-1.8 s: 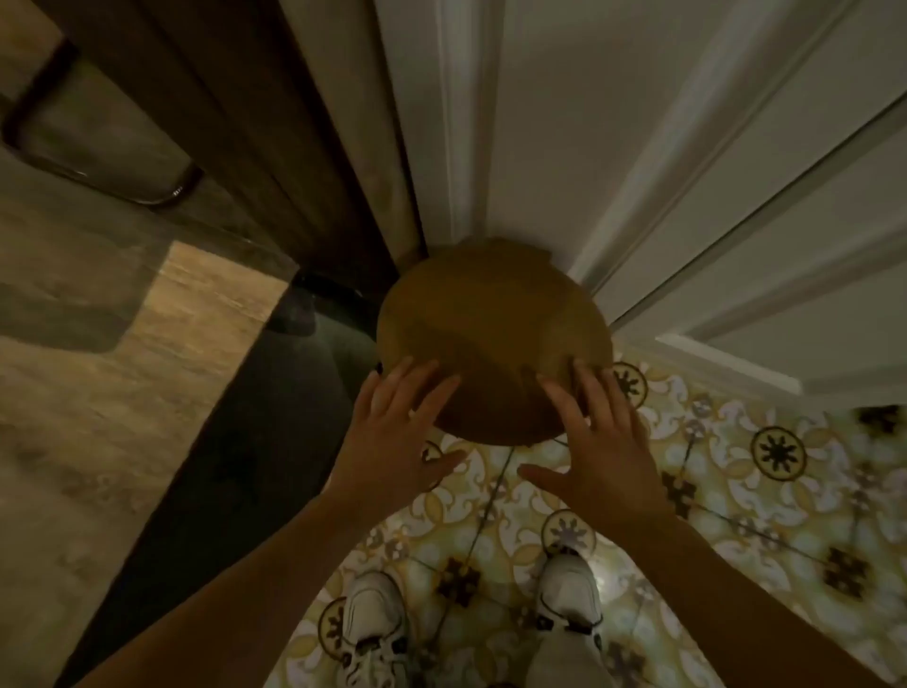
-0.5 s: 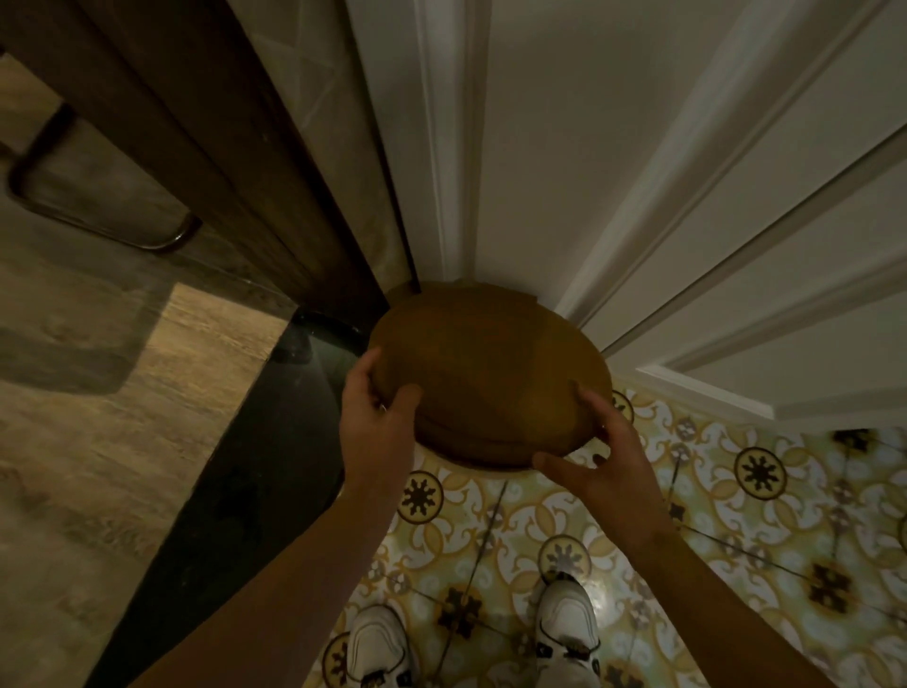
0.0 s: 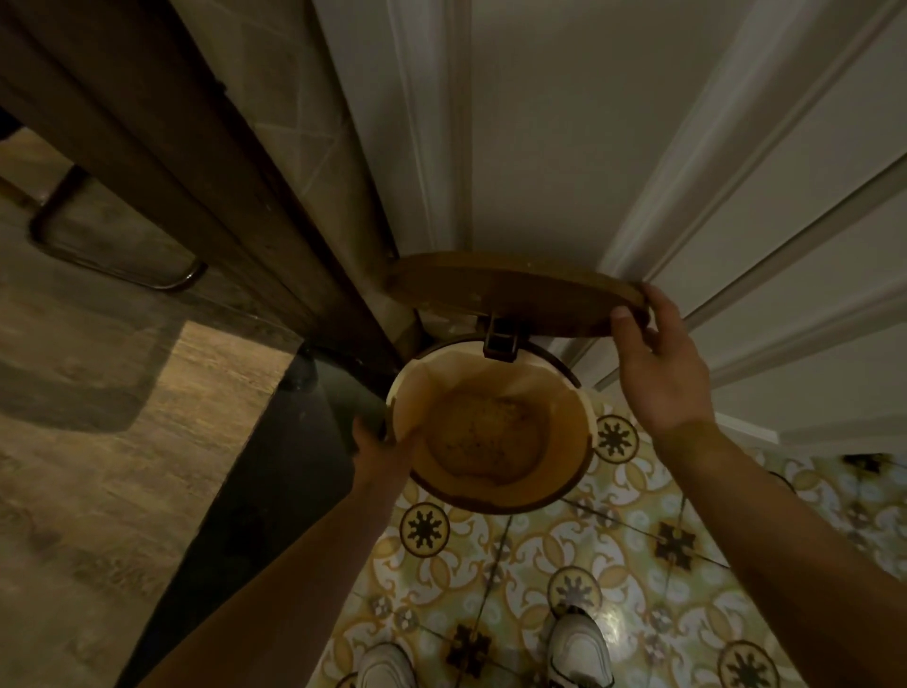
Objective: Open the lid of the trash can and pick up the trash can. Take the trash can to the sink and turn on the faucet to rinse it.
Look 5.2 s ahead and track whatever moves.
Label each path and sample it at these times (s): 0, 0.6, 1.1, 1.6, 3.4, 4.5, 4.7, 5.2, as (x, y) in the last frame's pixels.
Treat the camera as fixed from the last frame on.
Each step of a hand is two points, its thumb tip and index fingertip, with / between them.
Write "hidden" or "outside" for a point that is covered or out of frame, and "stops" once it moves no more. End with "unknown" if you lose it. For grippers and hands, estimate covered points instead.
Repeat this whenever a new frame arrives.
beige TRASH can: (490, 426) (494, 430) (463, 538) hidden hidden hidden hidden hidden
brown oval trash can lid: (516, 295) (507, 306) (502, 335) hidden hidden hidden hidden hidden
left hand: (422, 423)/(365, 413) (414, 462)/(409, 449) (287, 637)/(276, 660) unknown
right hand: (624, 307)/(637, 282) (620, 336)/(649, 301) (655, 447)/(658, 344) unknown

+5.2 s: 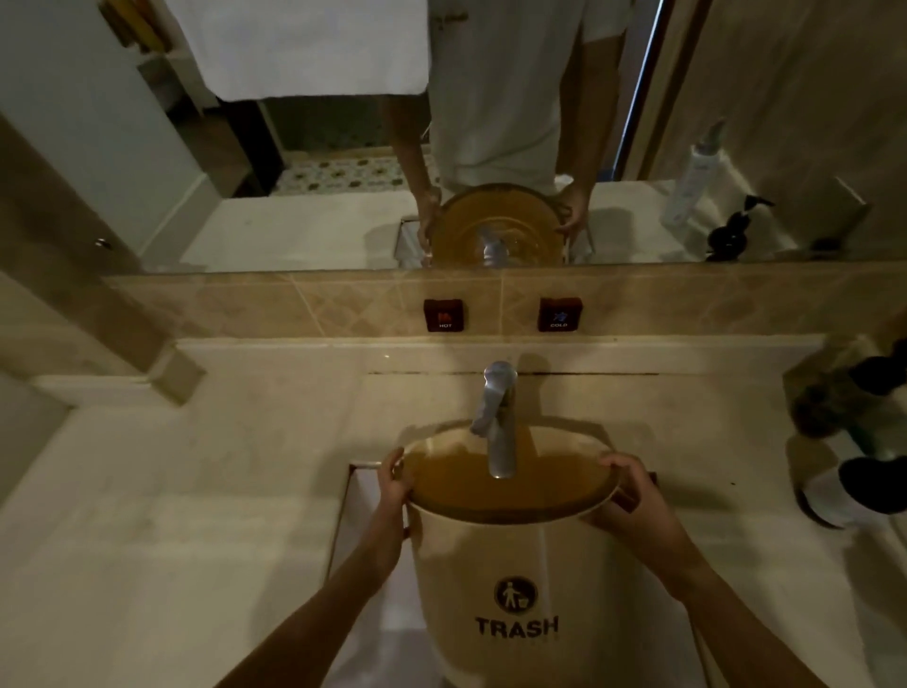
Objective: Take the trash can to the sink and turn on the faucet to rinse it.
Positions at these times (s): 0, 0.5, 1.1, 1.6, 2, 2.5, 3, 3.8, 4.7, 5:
beige TRASH can: (513, 560) (500, 556) (497, 561) (497, 574) stops
left hand: (415, 460)/(406, 446) (424, 439)/(424, 431) (502, 380)/(501, 408) (485, 372)/(489, 414) (478, 503)/(463, 492) (483, 509)/(448, 507) stops
right hand: (578, 509)/(592, 465) (585, 498)/(594, 489) (582, 486)/(582, 483) (586, 472)/(584, 467) (538, 517)/(561, 496) (539, 516)/(563, 489) (540, 518)/(566, 487) stops

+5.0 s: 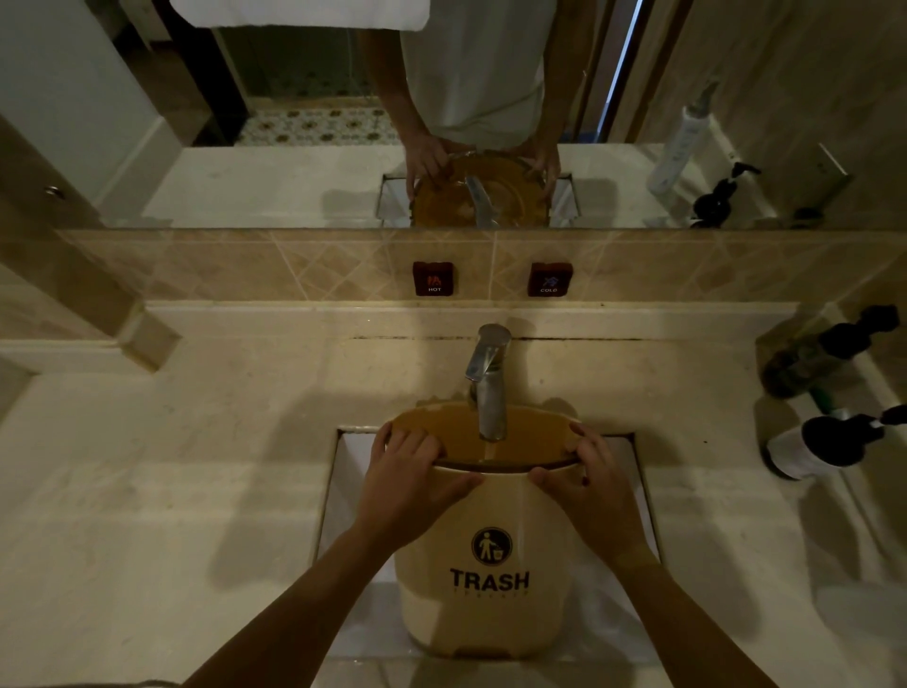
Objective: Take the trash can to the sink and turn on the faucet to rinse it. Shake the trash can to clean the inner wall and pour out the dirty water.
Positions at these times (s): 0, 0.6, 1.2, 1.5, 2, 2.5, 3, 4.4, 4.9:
beige TRASH can: (485, 529) (485, 530) (485, 529) (485, 529) (486, 529) (485, 528) (486, 529) (462, 521) (393, 562)
left hand: (477, 470)/(439, 464) (476, 469)/(439, 464) (477, 470)/(439, 464) (477, 470)/(441, 464) (478, 469)/(442, 463) (478, 472)/(441, 464) (461, 370)/(465, 396) (401, 408)/(412, 411) (342, 437)/(350, 420)
right hand: (534, 474)/(558, 443) (532, 473)/(556, 442) (531, 475)/(556, 447) (531, 474)/(557, 453) (523, 473)/(555, 446) (526, 474)/(556, 449) (526, 474)/(555, 454) (581, 464)/(566, 446) (526, 500)/(494, 486)

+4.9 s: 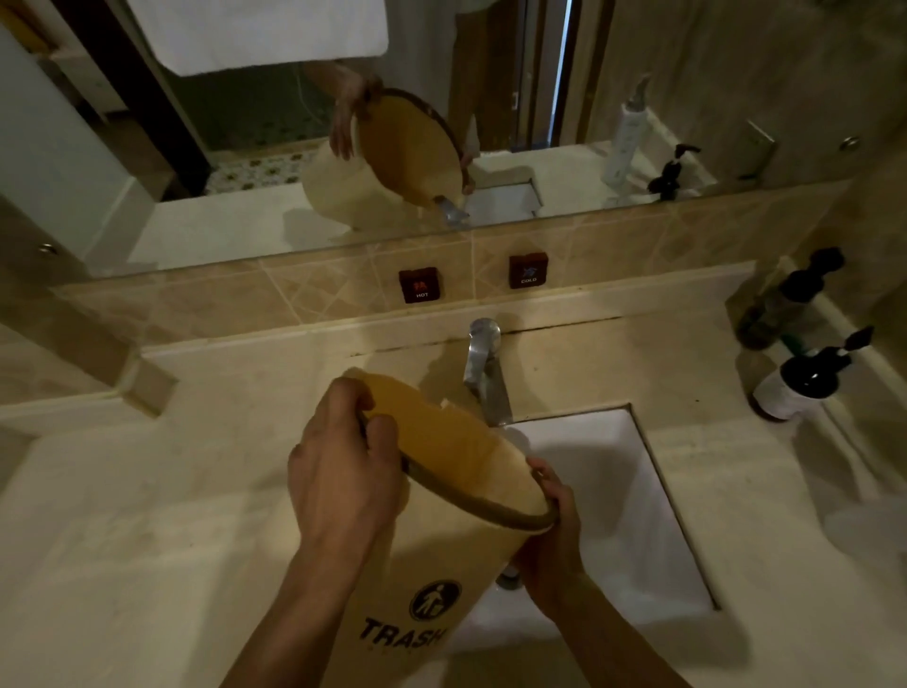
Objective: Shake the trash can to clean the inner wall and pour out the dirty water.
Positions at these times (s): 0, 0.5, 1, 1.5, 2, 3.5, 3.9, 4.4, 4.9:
beige TRASH can: (425, 539) (488, 553) (599, 576) (492, 524) (527, 551) (473, 555) (482, 557) (472, 553) (477, 546)
left hand: (362, 419)/(367, 406) (304, 468)/(322, 465) (489, 521)/(393, 417) (389, 456)/(317, 382) (432, 498)/(351, 424) (374, 497)/(298, 431) (396, 501)/(316, 435) (378, 478)/(302, 419) (386, 474)/(312, 416)
right hand: (540, 469)/(507, 462) (604, 477)/(575, 384) (696, 469)/(711, 385) (582, 469)/(599, 348) (611, 470)/(633, 384) (563, 493)/(584, 402) (571, 489)/(595, 410) (563, 474)/(588, 396) (570, 474)/(596, 394)

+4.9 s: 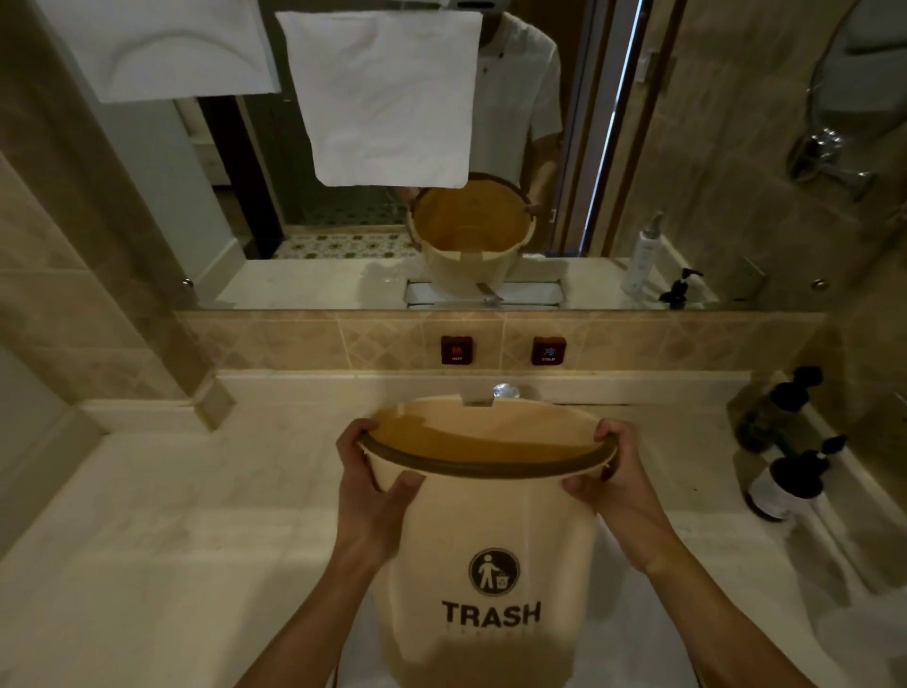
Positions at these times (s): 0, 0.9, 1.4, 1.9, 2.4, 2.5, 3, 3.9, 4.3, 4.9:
beige TRASH can: (486, 539) (480, 549) (504, 549) (496, 545) (450, 544) (451, 543) (408, 558) (382, 600) (383, 596) (373, 559)
left hand: (426, 468)/(376, 421) (421, 475)/(378, 431) (439, 476)/(390, 431) (421, 480)/(382, 434) (399, 464)/(368, 418) (396, 461)/(365, 415) (381, 451)/(358, 402) (435, 461)/(413, 432) (446, 466)/(424, 440) (463, 440)/(440, 415)
right hand: (564, 491)/(590, 439) (554, 487)/(583, 441) (577, 489)/(599, 439) (559, 492)/(584, 443) (534, 488)/(560, 450) (531, 484)/(556, 448) (508, 512)/(530, 476) (502, 567)/(500, 577) (503, 570)/(491, 582) (490, 558)/(442, 586)

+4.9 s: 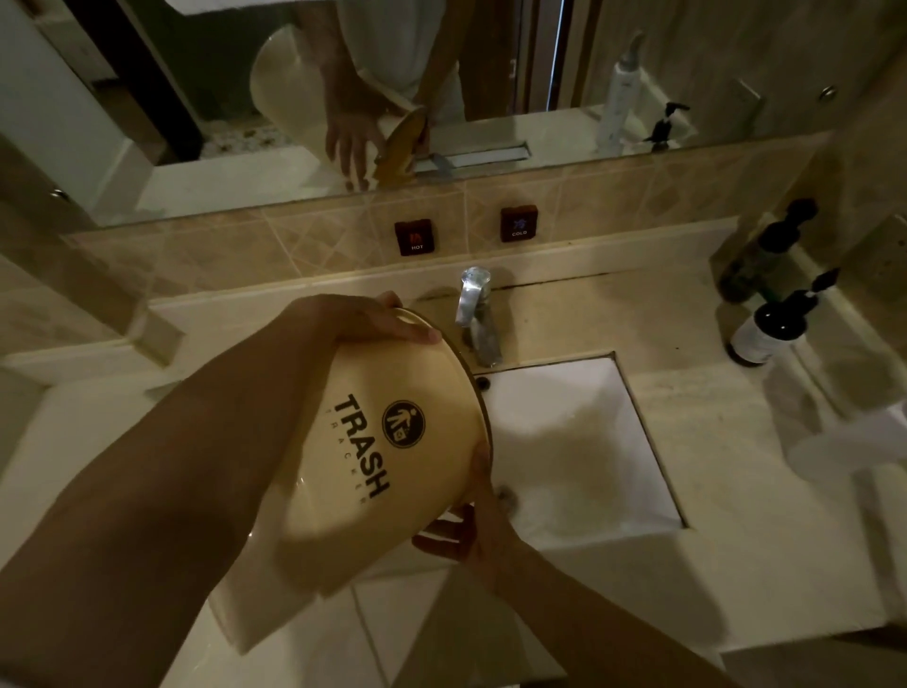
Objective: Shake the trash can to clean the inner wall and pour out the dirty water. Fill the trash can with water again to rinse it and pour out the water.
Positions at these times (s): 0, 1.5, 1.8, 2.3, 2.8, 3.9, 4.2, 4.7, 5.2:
beige TRASH can: (354, 468) (500, 435) (510, 427) (502, 437) stops
left hand: (432, 334)/(404, 312) (456, 381)/(415, 351) (436, 371)/(417, 363) (479, 280)/(478, 319) (476, 283)/(475, 297) (475, 271)/(479, 298) stops
right hand: (475, 448)/(433, 479) (561, 350)/(561, 348) (566, 347)/(570, 347) (558, 350)/(561, 348) stops

